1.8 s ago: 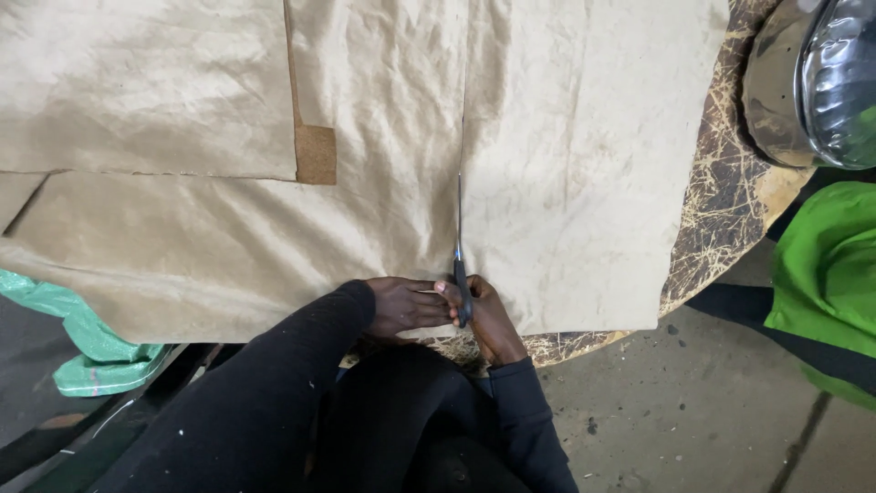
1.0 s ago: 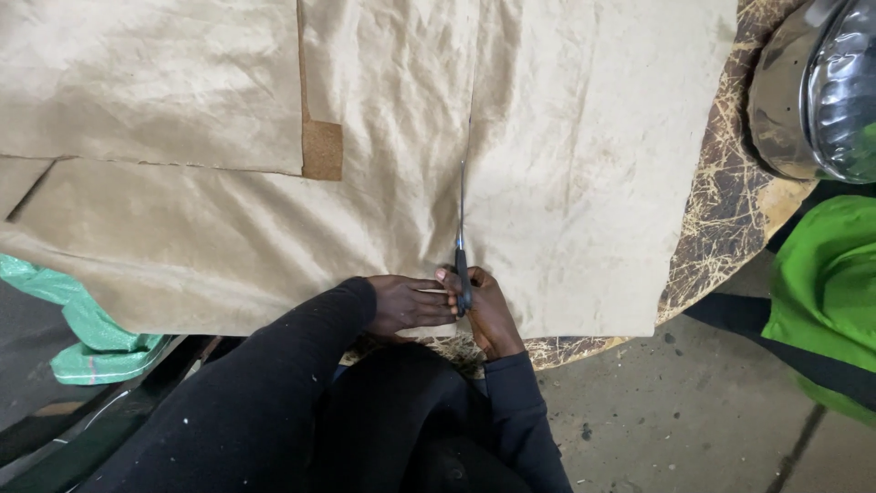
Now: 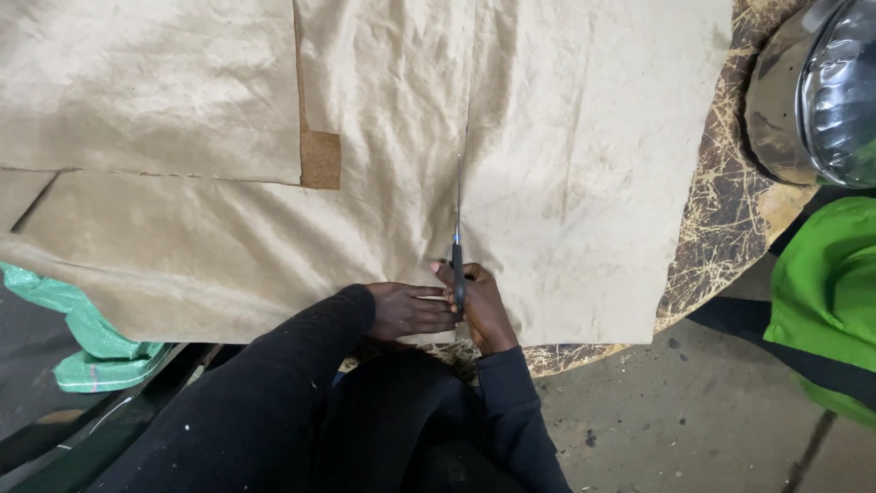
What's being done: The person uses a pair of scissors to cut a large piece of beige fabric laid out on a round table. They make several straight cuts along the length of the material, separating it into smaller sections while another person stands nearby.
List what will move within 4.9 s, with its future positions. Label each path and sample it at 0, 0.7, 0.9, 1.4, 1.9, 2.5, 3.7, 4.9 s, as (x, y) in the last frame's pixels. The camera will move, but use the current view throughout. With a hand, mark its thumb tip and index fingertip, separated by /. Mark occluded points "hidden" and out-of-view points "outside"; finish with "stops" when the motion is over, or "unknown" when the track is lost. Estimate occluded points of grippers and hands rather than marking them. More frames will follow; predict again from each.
black-handled scissors: (457, 244) (455, 239) (459, 256) (459, 256) (459, 256) (459, 256) (454, 264) (456, 285)
large beige fabric with brown backing: (367, 173) (359, 167) (356, 169) (348, 160) (352, 159) (344, 151) (353, 179) (353, 179)
left hand: (416, 337)/(450, 325) (424, 355)/(459, 333) (431, 361)/(462, 335) (456, 344)/(456, 330) (472, 361)/(471, 335) (411, 63)/(410, 46) (425, 235)/(417, 218) (431, 316)/(436, 294)
right hand: (433, 265)/(448, 278) (472, 289)/(473, 280) (534, 297)/(532, 287) (610, 316)/(631, 329) (629, 333)/(663, 346) (546, 164)/(566, 149) (448, 312)/(478, 294) (448, 318)/(439, 334)

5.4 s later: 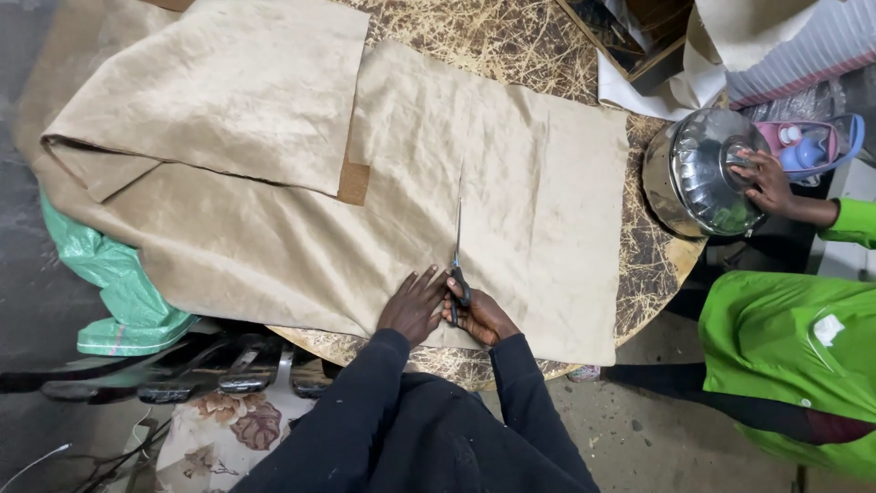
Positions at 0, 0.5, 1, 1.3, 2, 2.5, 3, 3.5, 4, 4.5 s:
black-handled scissors: (456, 266) (460, 262) (458, 257) (460, 252) (462, 245) (463, 236) (463, 235) (463, 230) (464, 223) (465, 212)
left hand: (445, 315)/(448, 288) (426, 340)/(445, 310) (434, 325)/(455, 324) (437, 319)/(453, 322) (441, 318)/(456, 321) (447, 312)/(459, 318) stops
right hand: (445, 281)/(440, 297) (449, 276)/(445, 295) (445, 268)/(447, 286) (451, 263)/(450, 283) (452, 255)/(453, 276) (451, 248)/(454, 267) (451, 244)/(455, 262) (452, 239)/(452, 256) (450, 231)/(450, 250) (448, 217)/(453, 237)

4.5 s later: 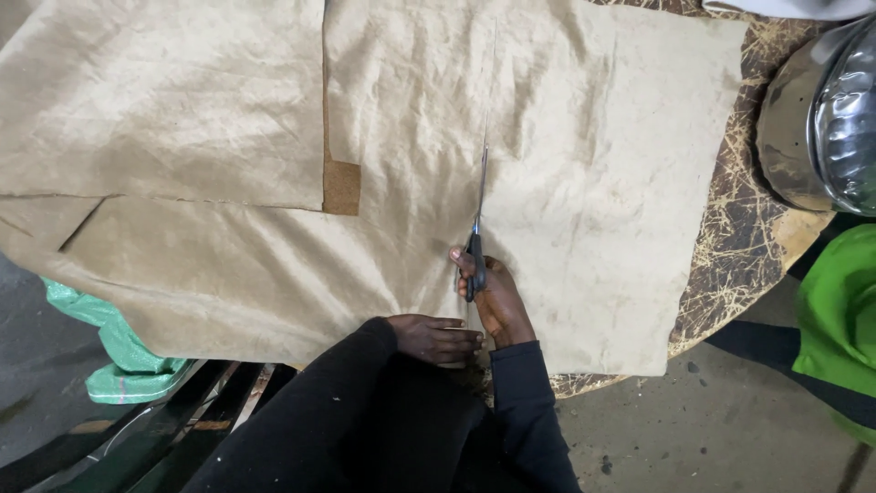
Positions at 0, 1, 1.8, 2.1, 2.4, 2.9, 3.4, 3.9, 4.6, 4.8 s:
left hand: (461, 358)/(470, 355) (462, 360)/(473, 356) (385, 172)/(374, 140) (451, 42)/outside (471, 55)/(462, 39) (458, 60)/(450, 69) (428, 11)/(427, 15) (470, 152)/(489, 126) (517, 1)/outside outside

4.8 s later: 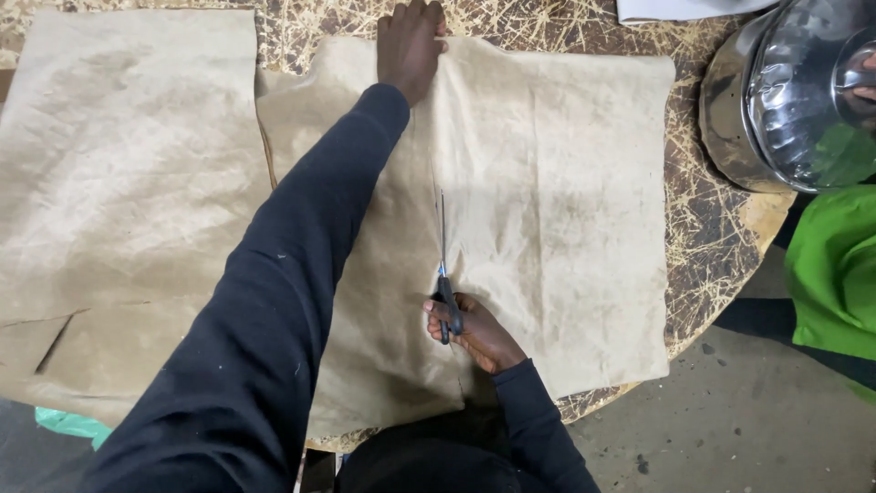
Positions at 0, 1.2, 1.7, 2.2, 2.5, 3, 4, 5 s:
black-handled scissors: (442, 273) (442, 275) (446, 275) (449, 289) (446, 285) (444, 281) (444, 285) (447, 301)
left hand: (441, 43)/(442, 35) (428, 113)/(399, 54) (443, 318)/(440, 305) (438, 342)/(445, 317) (434, 356)/(446, 317) (430, 352)/(443, 312) (440, 310)/(439, 297) (446, 283)/(448, 278)
right hand: (424, 305)/(432, 314) (425, 307)/(428, 313) (433, 309)/(435, 313) (438, 316)/(439, 328) (439, 314)/(435, 323) (436, 308)/(437, 313) (445, 311)/(444, 331) (445, 325)/(443, 346)

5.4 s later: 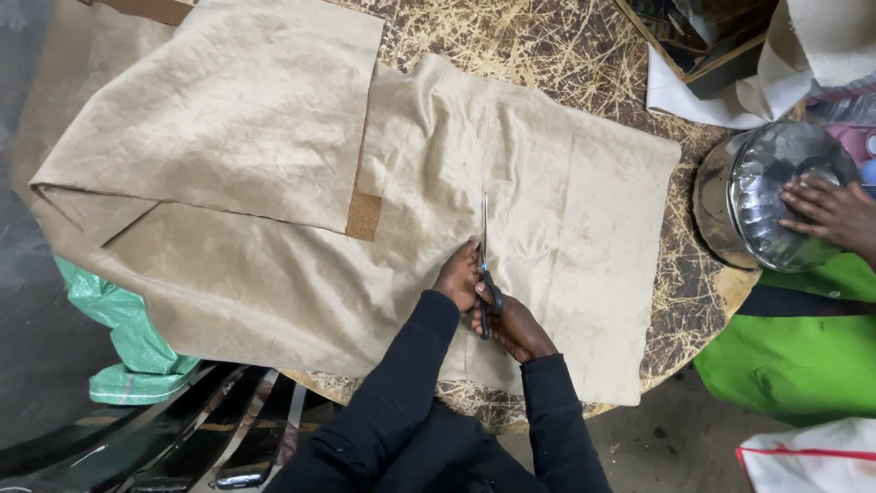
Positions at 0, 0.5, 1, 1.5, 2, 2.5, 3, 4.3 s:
black-handled scissors: (485, 268) (482, 266) (480, 251) (480, 250) stops
right hand: (473, 286)/(469, 305) (474, 282)/(468, 302) (468, 267)/(461, 287) (472, 265)/(466, 284) (472, 263)/(460, 281) (472, 268)/(459, 285) (474, 266)/(470, 291) (489, 262)/(464, 280)

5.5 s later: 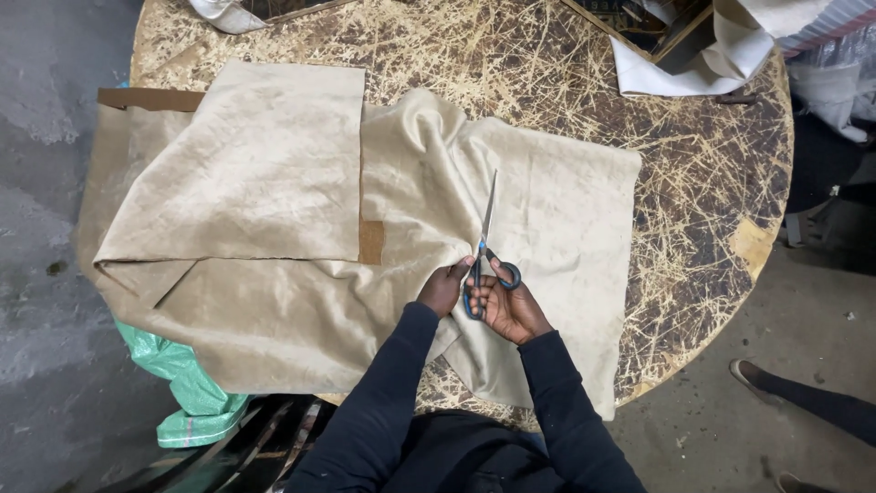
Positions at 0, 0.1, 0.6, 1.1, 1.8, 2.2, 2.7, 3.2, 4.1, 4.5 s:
black-handled scissors: (482, 246) (485, 245) (486, 243) (488, 240) (489, 238) (490, 235) (539, 332) (653, 296) (669, 274) (669, 274)
left hand: (476, 257)/(470, 264) (476, 259)/(471, 268) (474, 260)/(471, 267) (472, 262)/(469, 265) (471, 264)/(466, 270) (471, 266)/(466, 273) (461, 247)/(462, 247) (465, 227)/(456, 227) (476, 219)/(472, 222) (489, 237)/(486, 241)
right hand: (494, 258)/(468, 282) (495, 257)/(467, 281) (501, 254)/(469, 276) (504, 249)/(470, 273) (506, 244)/(473, 271) (506, 242)/(473, 268) (542, 361)/(537, 371) (632, 317)/(644, 324) (599, 286)/(611, 296) (654, 317)/(672, 324)

